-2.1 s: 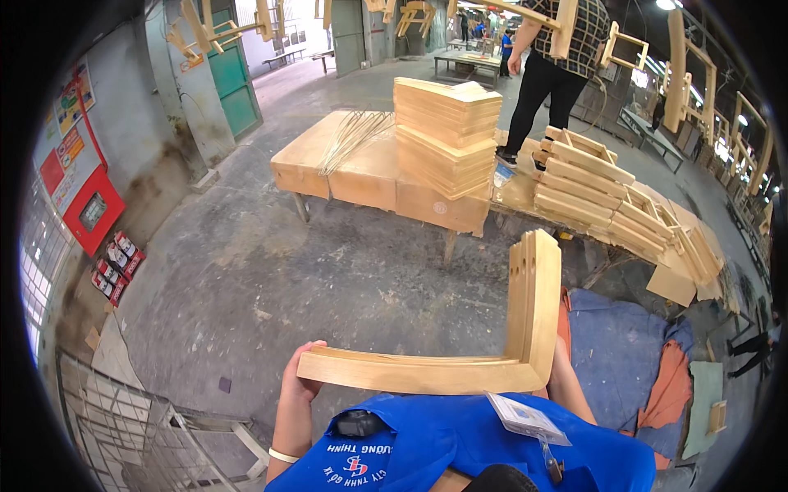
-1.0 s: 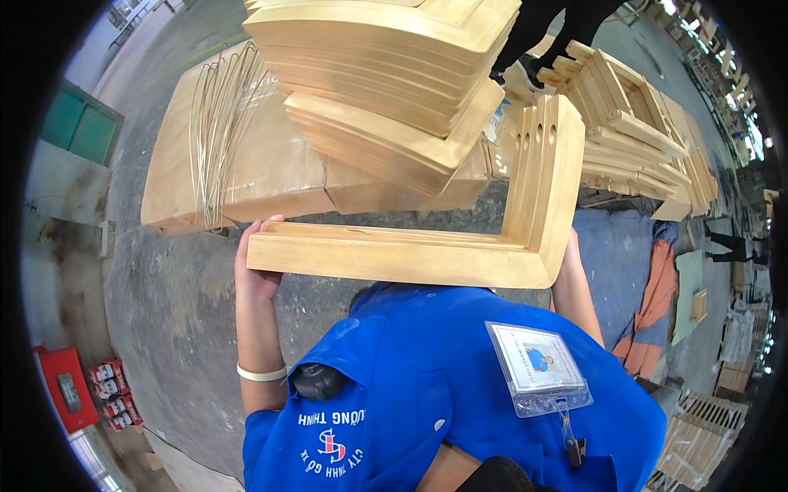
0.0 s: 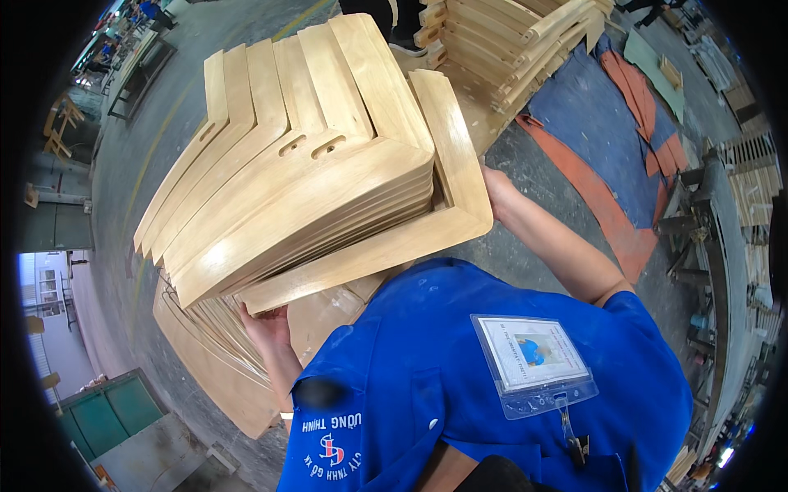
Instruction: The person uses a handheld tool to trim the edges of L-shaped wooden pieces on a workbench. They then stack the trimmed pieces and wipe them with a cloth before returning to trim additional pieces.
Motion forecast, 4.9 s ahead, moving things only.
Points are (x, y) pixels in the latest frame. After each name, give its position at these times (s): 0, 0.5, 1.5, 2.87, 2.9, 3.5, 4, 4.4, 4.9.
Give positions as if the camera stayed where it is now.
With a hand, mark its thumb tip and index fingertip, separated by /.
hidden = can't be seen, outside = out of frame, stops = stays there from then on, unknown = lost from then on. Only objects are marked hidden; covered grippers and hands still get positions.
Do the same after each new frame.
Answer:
bundle of L-shaped wooden pieces: (412, 241) (404, 244) (382, 243) (365, 264) (366, 263) (361, 256) (354, 261) (344, 263) (355, 259)
small whitish sanding cloth: hidden hidden hidden (435, 230) (434, 230) (466, 214) (488, 228) (476, 239) (446, 242)
left hand: (238, 304)/(255, 289) (254, 306)/(285, 283) (239, 312)/(254, 290) (251, 290)/(248, 281) (251, 290)/(248, 282) (249, 281)/(247, 272) (254, 279)/(250, 272) (257, 276)/(253, 270) (262, 273)/(256, 268)
right hand: (467, 158)/(454, 170) (475, 186)/(460, 188) (492, 172)/(473, 164) (445, 239)/(423, 220) (443, 238)/(422, 217) (414, 227)/(401, 206) (425, 222)/(422, 195) (414, 222)/(415, 195) (413, 233)/(408, 209)

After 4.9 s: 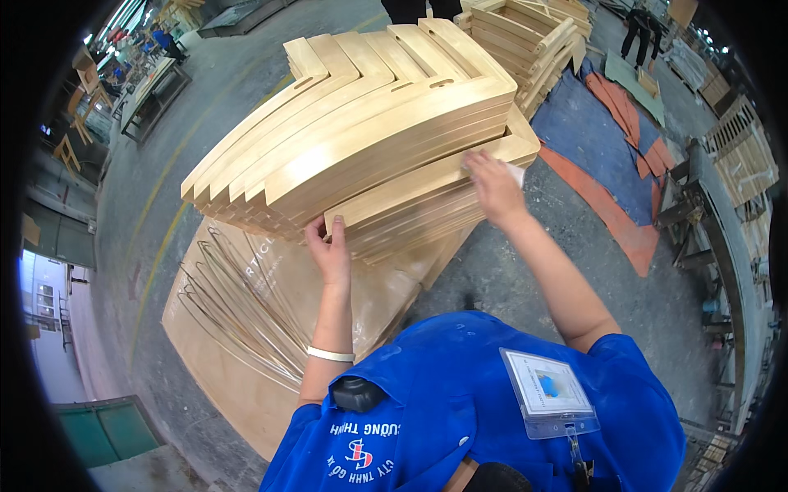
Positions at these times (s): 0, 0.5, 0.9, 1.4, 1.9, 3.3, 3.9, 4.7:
small whitish sanding cloth: (515, 176) (451, 185) (444, 197) (406, 203) (378, 207) (493, 178) (552, 178) (534, 181)
left hand: (337, 217)/(326, 217) (339, 216)/(328, 216) (341, 217)/(330, 216) (355, 229)/(331, 215) (353, 230)/(331, 215) (398, 215)/(387, 188) stops
right hand: (487, 171)/(481, 153) (426, 199)/(413, 180) (412, 201)/(403, 186) (377, 219)/(365, 201) (359, 234)/(340, 217) (456, 188)/(447, 171) (511, 162)/(512, 144) (500, 171)/(497, 154)

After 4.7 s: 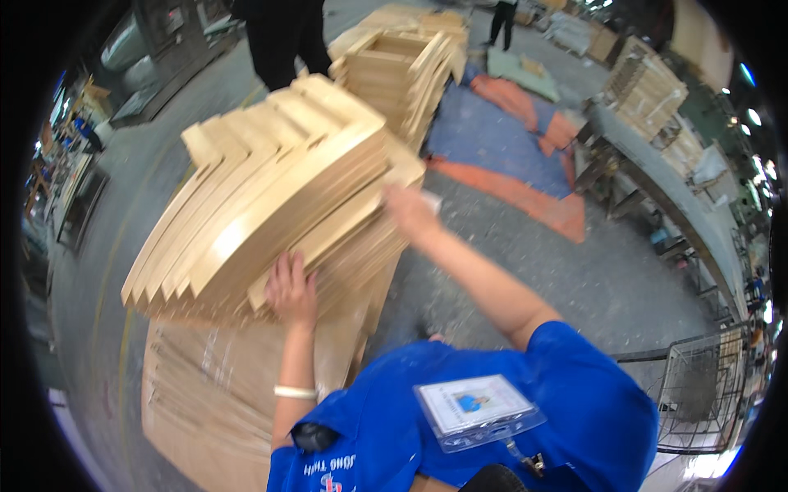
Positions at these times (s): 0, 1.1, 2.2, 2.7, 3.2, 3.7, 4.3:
small whitish sanding cloth: (430, 202) (459, 147) (389, 118) hidden hidden hidden hidden
left hand: (314, 274)/(297, 253) (322, 271)/(300, 254) (321, 280)/(275, 279) (321, 277)/(278, 277) stops
right hand: (395, 203)/(388, 189) (462, 156)/(455, 144) (374, 139)/(360, 133) (367, 123)/(355, 116) (342, 106)/(328, 106) (334, 110)/(320, 110) (298, 93)/(290, 93)

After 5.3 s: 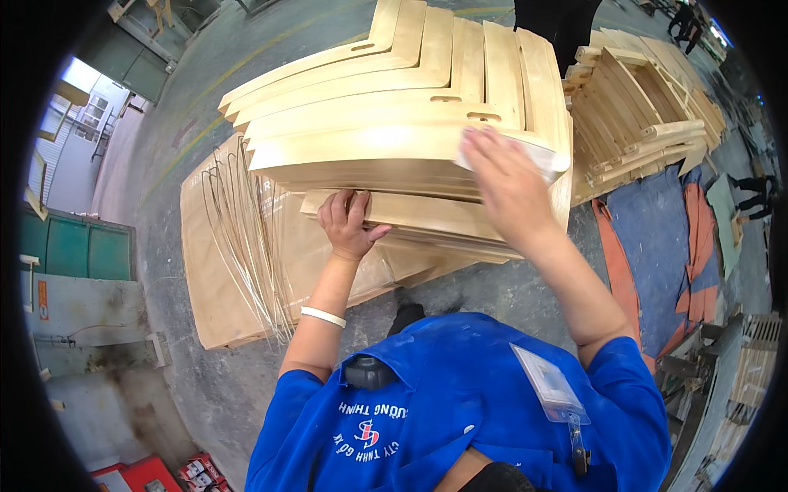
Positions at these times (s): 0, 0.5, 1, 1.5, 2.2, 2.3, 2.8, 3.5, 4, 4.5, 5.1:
small whitish sanding cloth: (532, 156) (483, 156) (482, 152) (363, 145) (346, 143) (358, 147) (504, 154) (512, 173) (483, 172) (606, 234) (521, 366)
left hand: (395, 225)/(364, 191) (291, 174)/(254, 152) (305, 166)/(265, 145) (312, 165)/(269, 140) (309, 163)/(257, 138) (309, 163)/(258, 139) (311, 167)/(269, 145) (306, 166)/(264, 145) (303, 167)/(263, 146) (373, 175)/(364, 125) (403, 164)/(418, 123)
right hand: (489, 167)/(471, 141) (428, 164)/(414, 133) (430, 165)/(417, 136) (312, 169)/(299, 147) (307, 176)/(291, 154) (314, 176)/(300, 153) (440, 157)/(436, 129) (453, 163)/(454, 136) (438, 168)/(432, 141) (620, 243)/(617, 219) (528, 365)/(527, 366)

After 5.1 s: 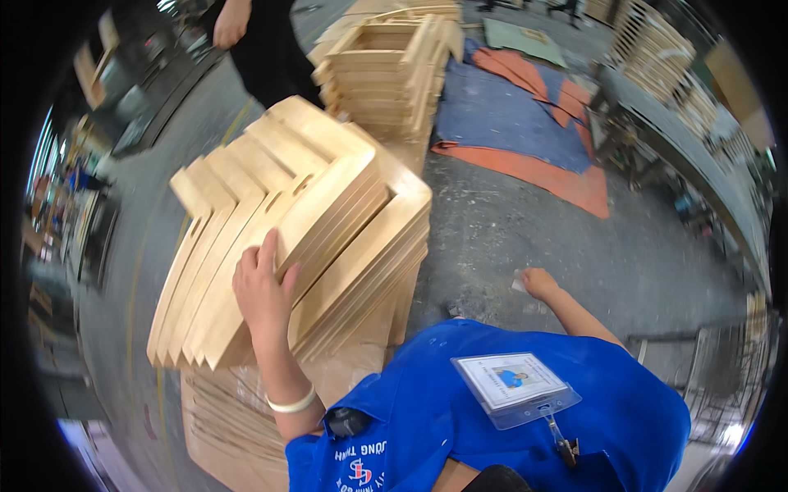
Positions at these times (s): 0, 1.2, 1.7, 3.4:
small whitish sanding cloth: (520, 283) (582, 357) (565, 378) hidden
left hand: (293, 268)/(272, 234) (544, 339)/(547, 341) (627, 320)/(616, 323) unknown
right hand: (522, 276)/(523, 278) (582, 351)/(582, 361) (571, 372)/(563, 383) (626, 378)/(619, 388)

